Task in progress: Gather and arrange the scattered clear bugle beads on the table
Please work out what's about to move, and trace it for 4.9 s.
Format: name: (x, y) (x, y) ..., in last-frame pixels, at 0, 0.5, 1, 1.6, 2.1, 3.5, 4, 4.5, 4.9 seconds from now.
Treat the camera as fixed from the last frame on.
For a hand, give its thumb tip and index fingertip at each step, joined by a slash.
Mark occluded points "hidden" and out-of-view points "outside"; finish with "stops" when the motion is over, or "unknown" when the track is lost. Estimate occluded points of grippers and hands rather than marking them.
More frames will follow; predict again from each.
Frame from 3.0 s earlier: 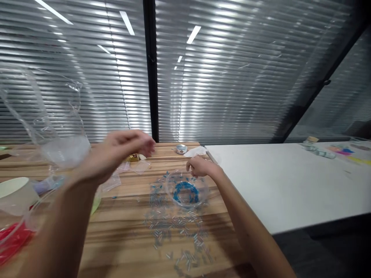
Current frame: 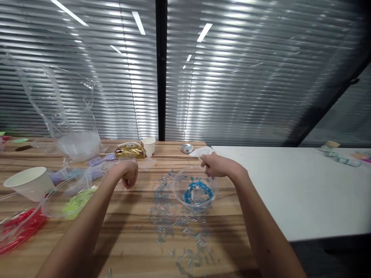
clear plastic bowl of blue beads: (195, 189) (195, 189) (195, 189) (195, 189) (195, 189) (195, 189) (195, 189) (197, 190) (194, 180)
left hand: (133, 185)/(136, 181) (183, 171)/(184, 172) (160, 179)/(166, 184) (160, 184)/(167, 187) (158, 181)/(164, 185) (166, 171)/(166, 174) (182, 176)/(181, 179) (182, 172)/(180, 176) (181, 169)/(178, 162)

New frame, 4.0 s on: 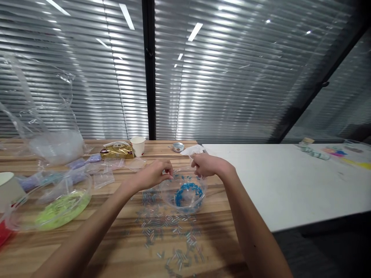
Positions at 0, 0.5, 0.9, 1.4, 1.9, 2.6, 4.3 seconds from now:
clear plastic bowl of blue beads: (186, 191) (186, 190) (182, 180) (169, 181) (145, 175) (146, 176) (125, 174)
left hand: (171, 176)/(171, 179) (172, 172)/(170, 176) (171, 169)/(168, 162) (155, 178)/(158, 166) (134, 178)/(134, 168) (135, 181)/(134, 169) (122, 174)/(98, 166)

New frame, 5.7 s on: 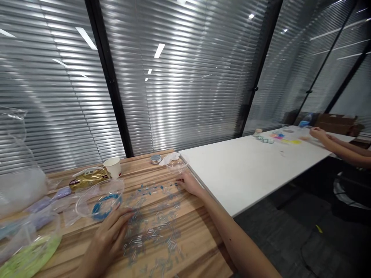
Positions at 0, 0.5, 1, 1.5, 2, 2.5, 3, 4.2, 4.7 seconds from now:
left hand: (129, 225)/(134, 216) (127, 226)/(137, 219) (161, 192)/(164, 195) (169, 184)/(172, 187) (168, 186)/(171, 187) (162, 176)/(166, 177) (97, 190)/(104, 189) (150, 187)/(151, 187) (156, 189)/(157, 189)
right hand: (178, 182)/(176, 184) (179, 184)/(175, 185) (179, 185)/(175, 188) (180, 184)/(176, 187) (182, 186)/(176, 188) (177, 185)/(175, 188) (134, 190)/(132, 192) (164, 188)/(164, 189) (163, 189)/(162, 189)

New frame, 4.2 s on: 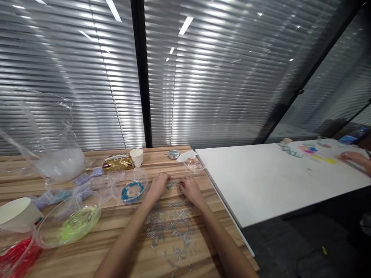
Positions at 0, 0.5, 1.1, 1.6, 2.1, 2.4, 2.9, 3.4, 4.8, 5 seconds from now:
left hand: (168, 181)/(169, 181) (173, 183)/(173, 183) (164, 178)/(165, 179) (165, 179)/(164, 181) (168, 182)/(165, 182) (168, 180)/(168, 182) (128, 182)/(131, 183) (134, 180)/(136, 179) (166, 185)/(163, 184) (167, 185)/(164, 182)
right hand: (180, 184)/(179, 184) (180, 184)/(178, 185) (180, 186)/(179, 186) (181, 185)/(179, 186) (182, 185)/(180, 186) (183, 185)/(180, 186) (182, 187)/(179, 187) (160, 181)/(158, 183) (170, 188)/(168, 189) (170, 188)/(168, 189)

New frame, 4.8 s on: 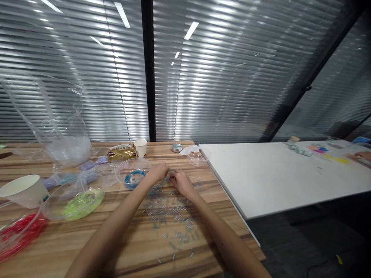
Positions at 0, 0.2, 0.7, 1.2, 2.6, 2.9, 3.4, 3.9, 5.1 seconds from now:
left hand: (169, 175)/(166, 174) (169, 175)/(167, 172) (167, 174)/(164, 173) (167, 175)/(163, 176) (166, 172)/(171, 173) (166, 171)/(171, 173) (164, 171)/(168, 172) (164, 172)/(168, 173) (132, 168)/(136, 165)

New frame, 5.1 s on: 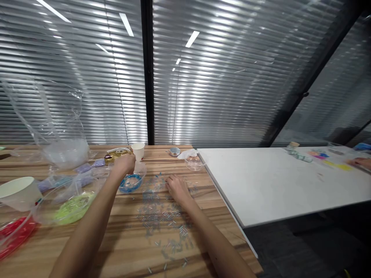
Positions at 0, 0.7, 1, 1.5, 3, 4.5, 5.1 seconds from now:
left hand: (128, 172)/(132, 168) (162, 176)/(165, 174) (160, 175)/(159, 173) (159, 175)/(156, 174) (155, 165)/(161, 166) (126, 169)/(128, 171) (160, 180)/(159, 183)

